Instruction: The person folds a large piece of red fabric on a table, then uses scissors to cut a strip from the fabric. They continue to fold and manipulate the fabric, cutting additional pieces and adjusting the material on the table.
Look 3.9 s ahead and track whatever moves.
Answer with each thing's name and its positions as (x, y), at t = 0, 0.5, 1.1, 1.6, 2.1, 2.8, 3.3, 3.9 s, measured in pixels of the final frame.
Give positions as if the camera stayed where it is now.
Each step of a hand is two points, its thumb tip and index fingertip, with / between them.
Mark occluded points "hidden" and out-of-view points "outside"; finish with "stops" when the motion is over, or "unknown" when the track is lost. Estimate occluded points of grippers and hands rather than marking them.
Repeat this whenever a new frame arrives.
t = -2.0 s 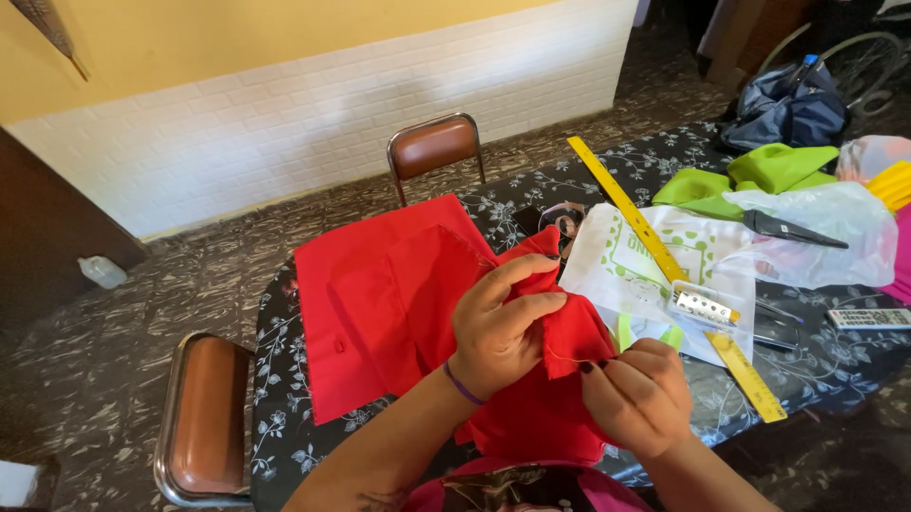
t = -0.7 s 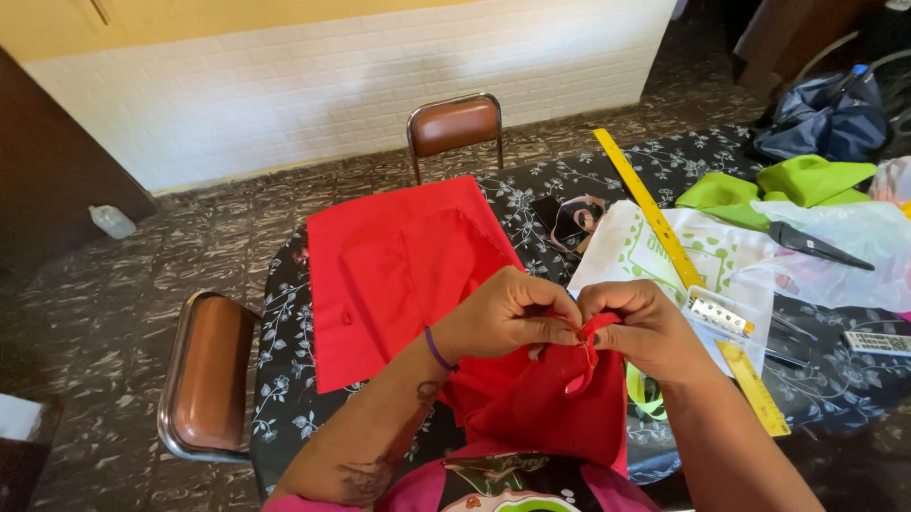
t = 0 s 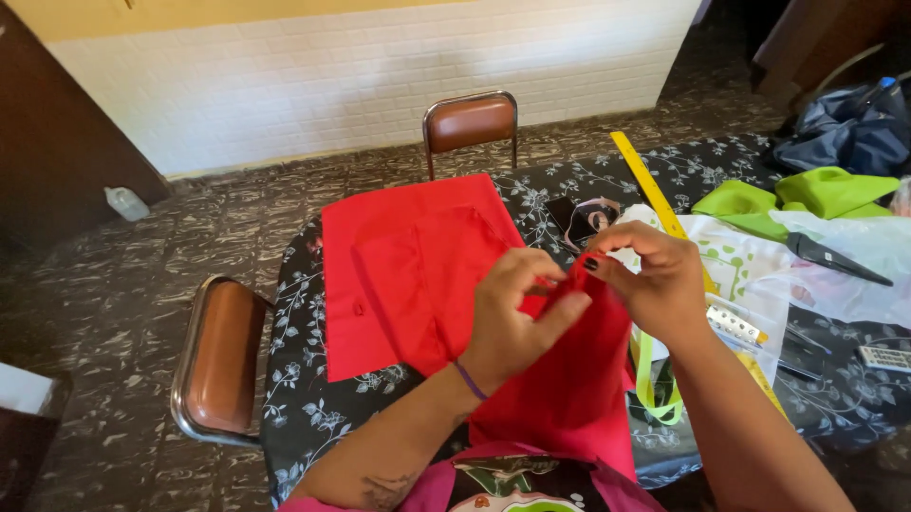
large red fabric piece: (520, 341) (497, 351) (501, 351) (520, 341) (517, 324) (538, 308) (496, 312) (501, 315)
left hand: (581, 291)/(559, 272) (550, 278)/(526, 258) (538, 311)/(549, 305) (524, 348)/(539, 341) (590, 361)/(585, 351) (556, 380)/(544, 381) (515, 380)/(513, 382) (539, 380)/(540, 390)
right hand: (590, 262)/(593, 256) (556, 243)/(557, 240) (565, 317)/(565, 289) (602, 335)/(590, 324) (605, 315)/(591, 307) (566, 166)/(556, 164) (499, 228)/(492, 214) (601, 446)/(600, 424)

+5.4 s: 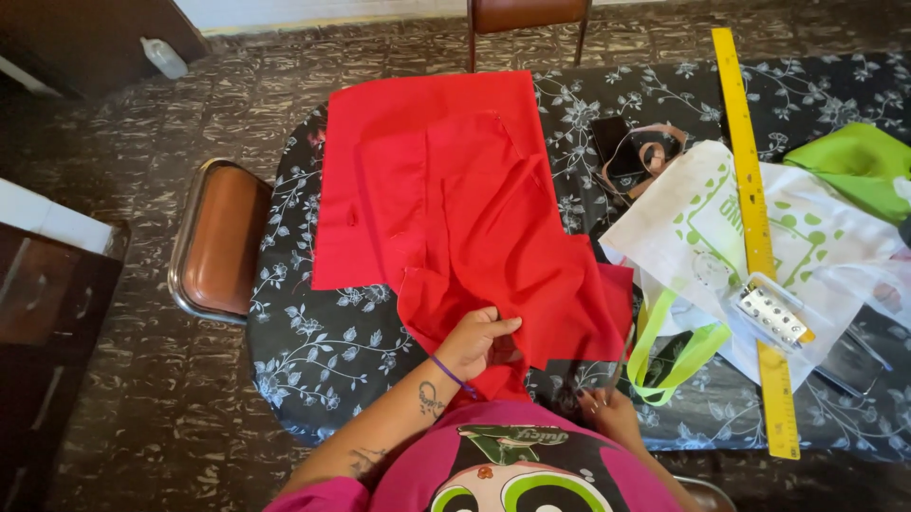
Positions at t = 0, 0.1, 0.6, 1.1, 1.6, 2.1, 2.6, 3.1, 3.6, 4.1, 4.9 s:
large red fabric piece: (491, 256) (493, 254) (481, 241) (489, 238) (501, 190) (503, 252) (495, 258) (494, 251) (492, 260) stops
metal scissors: (612, 381) (603, 353) (561, 314) (648, 136) (761, 125) (645, 287) (609, 363) (543, 415) (518, 400) stops
left hand: (521, 322)/(517, 323) (525, 322)/(518, 324) (512, 320)/(507, 320) (477, 204)/(464, 207) (460, 169)/(453, 169) (509, 327)/(497, 317) (501, 354)/(498, 346) (503, 363)/(500, 358) (507, 371)/(489, 345) stops
right hand: (580, 394)/(592, 402) (569, 369)/(572, 372) (555, 347)/(558, 346) (634, 181)/(621, 182) (680, 156)/(708, 166) (620, 316)/(627, 317) (602, 390)/(598, 386) (560, 454)/(552, 457) (507, 428)/(513, 436) stops

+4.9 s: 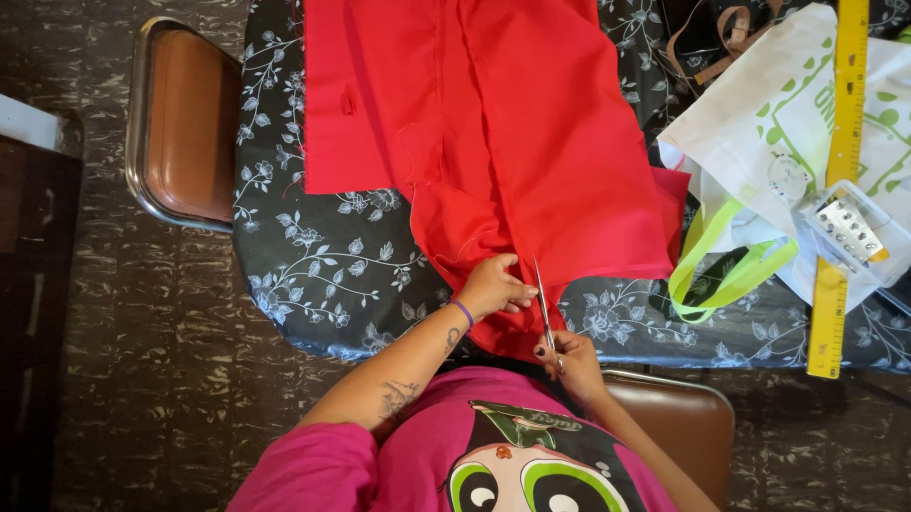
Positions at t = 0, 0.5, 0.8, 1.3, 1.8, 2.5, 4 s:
metal scissors: (547, 319) (546, 319) (547, 308) (543, 293) (544, 295) (537, 267) (529, 244)
right hand: (531, 346)/(537, 353) (531, 350)/(539, 355) (535, 333)/(539, 343) (534, 315)/(538, 329) (535, 323)/(544, 333) (528, 292)/(534, 306) (519, 267)/(524, 277)

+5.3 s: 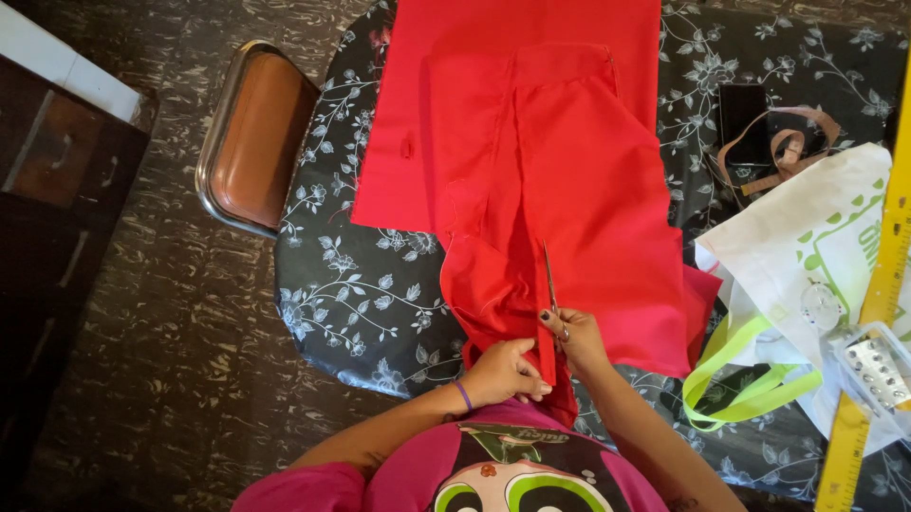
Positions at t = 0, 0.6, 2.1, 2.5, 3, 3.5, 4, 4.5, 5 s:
large red fabric piece: (544, 228) (550, 226) (548, 227) (548, 224) (550, 226) (550, 222) (546, 219) (551, 214) (547, 200)
metal scissors: (552, 296) (551, 276) (545, 240) (545, 245) (544, 238) (543, 224) (540, 225) (538, 219) (536, 207)
left hand: (549, 392)/(532, 342) (551, 392)/(545, 371) (550, 406)/(544, 392) (551, 406)/(546, 393) (549, 404)/(549, 396) (548, 405)/(546, 400) (545, 397)/(546, 388) (529, 273)/(527, 249) (528, 296)/(533, 277)
right hand: (538, 311)/(546, 326) (540, 290)/(557, 310) (534, 255)/(558, 275) (532, 261)/(551, 277) (532, 251)/(550, 269) (531, 236)/(546, 254) (528, 242)/(539, 253) (529, 230)/(536, 248) (528, 225)/(530, 232)

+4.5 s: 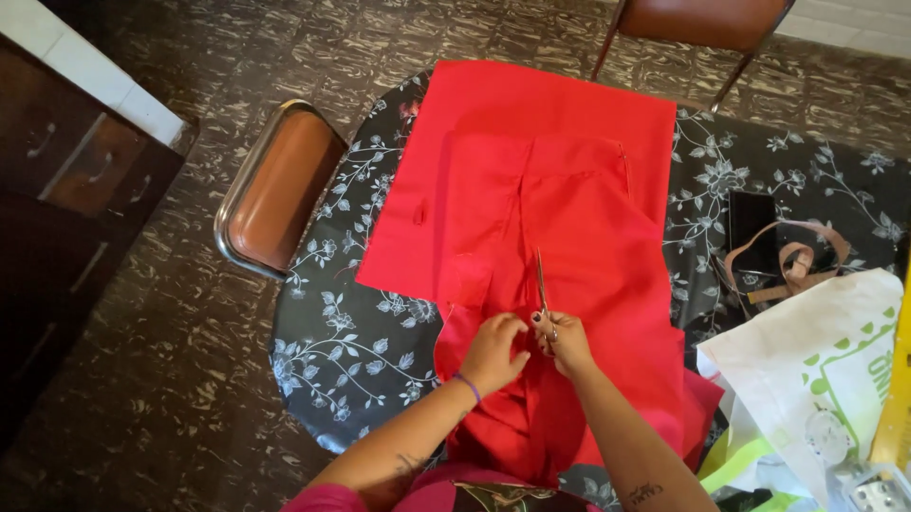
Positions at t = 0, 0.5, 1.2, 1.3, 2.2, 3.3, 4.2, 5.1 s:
large red fabric piece: (555, 299) (552, 285) (551, 282) (550, 281) (548, 281) (547, 277) stops
metal scissors: (542, 300) (542, 287) (539, 281) (538, 280) (541, 260) (541, 239) (539, 227) (538, 216)
left hand: (528, 356)/(528, 330) (524, 381)/(531, 361) (524, 382)/(530, 360) (523, 383)/(530, 361) (529, 377)/(534, 357) stops
right hand: (532, 310)/(537, 328) (532, 304)/(533, 312) (526, 302)/(537, 312) (526, 299)/(537, 310) (529, 276)/(538, 291) (532, 254)/(537, 268) (529, 239)/(537, 250) (526, 227)/(534, 239)

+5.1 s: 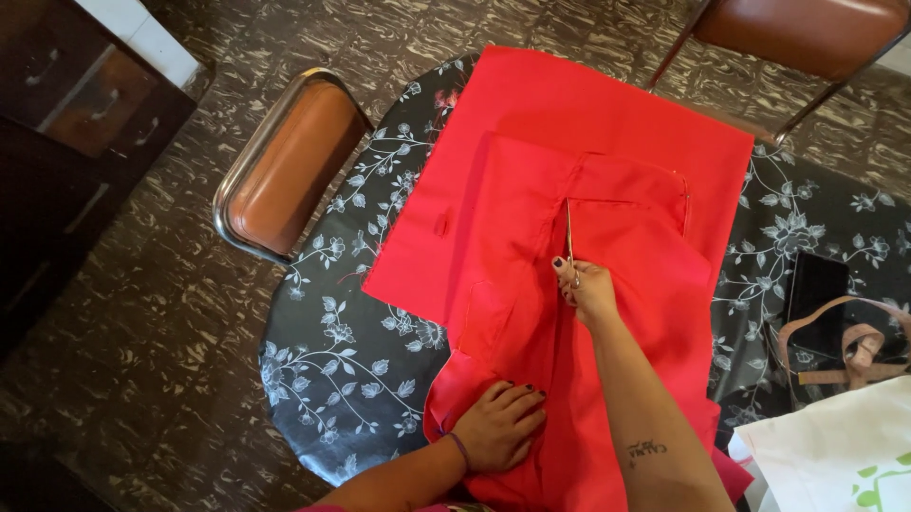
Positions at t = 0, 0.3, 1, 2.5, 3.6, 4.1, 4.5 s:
large red fabric piece: (569, 320) (570, 319) (565, 365) (548, 415) outside outside outside
metal scissors: (571, 249) (570, 248) (739, 484) outside stops
left hand: (535, 438)/(545, 414) (534, 438)/(544, 414) (535, 442)/(533, 442) (425, 420)/(447, 415) outside outside outside/(486, 493)
right hand: (555, 259)/(562, 272) (553, 260)/(560, 272) outside outside outside outside outside

